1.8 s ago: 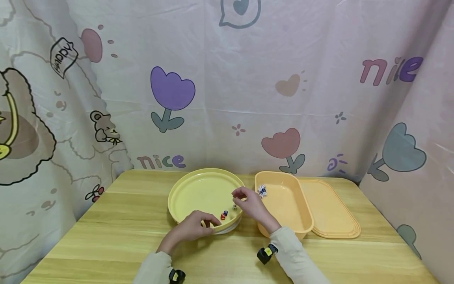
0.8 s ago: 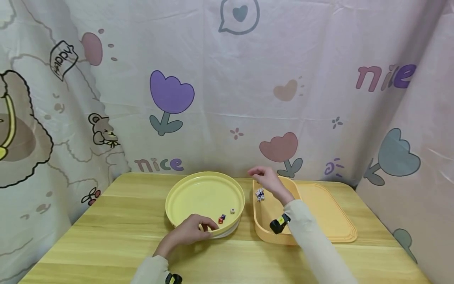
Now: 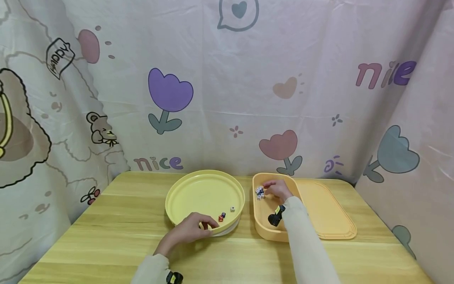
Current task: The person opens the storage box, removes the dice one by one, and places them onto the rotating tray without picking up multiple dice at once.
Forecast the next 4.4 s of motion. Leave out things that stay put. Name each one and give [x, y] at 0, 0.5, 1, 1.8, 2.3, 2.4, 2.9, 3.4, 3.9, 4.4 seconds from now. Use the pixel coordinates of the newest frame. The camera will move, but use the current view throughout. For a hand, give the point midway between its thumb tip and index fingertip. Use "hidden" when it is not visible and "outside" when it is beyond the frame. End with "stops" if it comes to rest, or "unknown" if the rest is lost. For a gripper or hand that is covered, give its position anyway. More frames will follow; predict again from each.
white die: hidden hidden hidden hidden hidden hidden hidden [261, 194] [265, 189] [267, 180]

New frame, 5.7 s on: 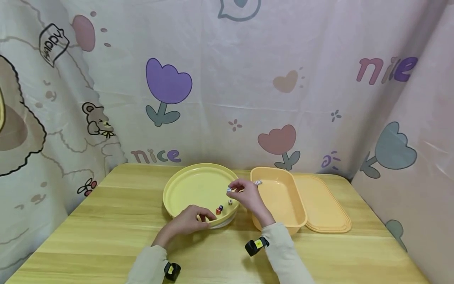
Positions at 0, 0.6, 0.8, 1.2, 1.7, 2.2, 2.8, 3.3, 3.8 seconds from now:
white die: [229, 190] [228, 206] [226, 198] stops
right hand: [223, 192] [225, 192] [226, 191] [226, 191] [226, 191] [244, 168] [253, 175] [255, 189] [254, 197]

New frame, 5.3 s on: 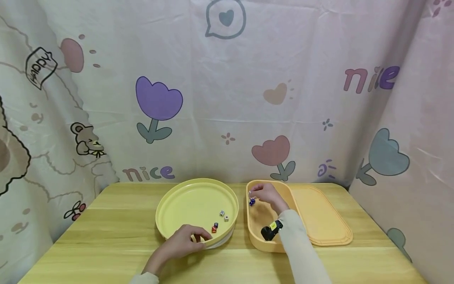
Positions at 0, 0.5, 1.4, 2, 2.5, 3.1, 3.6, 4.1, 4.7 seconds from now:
white die: [252, 194] [244, 192] [229, 205] [224, 211] [226, 222] stops
right hand: [246, 196] [240, 196] [223, 208] [219, 214] [219, 210] [218, 211] [240, 184] [255, 189] [255, 196]

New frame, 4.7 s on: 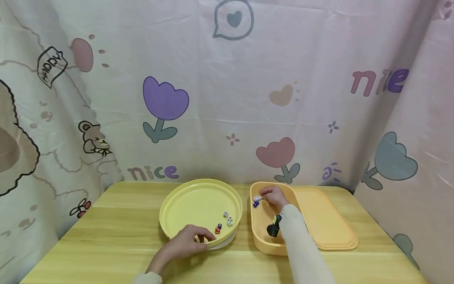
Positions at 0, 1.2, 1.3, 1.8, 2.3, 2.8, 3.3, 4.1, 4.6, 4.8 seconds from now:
white die: [260, 197] [259, 192] [258, 190] [254, 176] [244, 178] [233, 198] [229, 207] [220, 226] stops
right hand: [259, 198] [254, 197] [253, 194] [249, 180] [239, 182] [227, 200] [223, 210] stops

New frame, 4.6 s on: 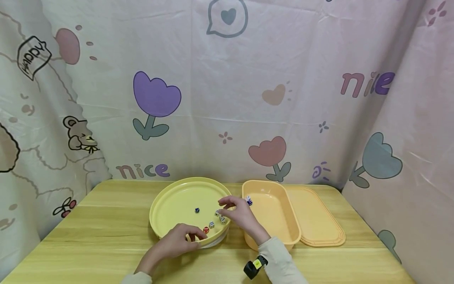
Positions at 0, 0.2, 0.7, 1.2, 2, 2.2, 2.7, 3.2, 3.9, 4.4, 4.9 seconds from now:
right hand: [213, 209] [214, 208] [215, 208] [219, 203] [237, 186] [244, 184] [248, 192] [247, 201] [247, 207] [247, 207] [249, 202]

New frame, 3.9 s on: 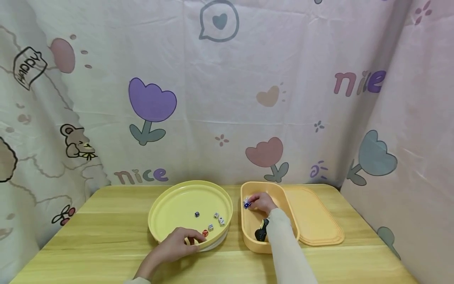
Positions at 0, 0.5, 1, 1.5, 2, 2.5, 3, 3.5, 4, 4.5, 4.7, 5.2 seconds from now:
blue die: [249, 204] [250, 203] [253, 198] [252, 189] [247, 186] [244, 188] [233, 202] [225, 206] [220, 211] [218, 226] stops
right hand: [245, 208] [246, 209] [247, 203] [248, 193] [242, 190] [239, 192] [227, 206] [218, 210] [215, 215] [216, 211] [217, 210] [220, 206]

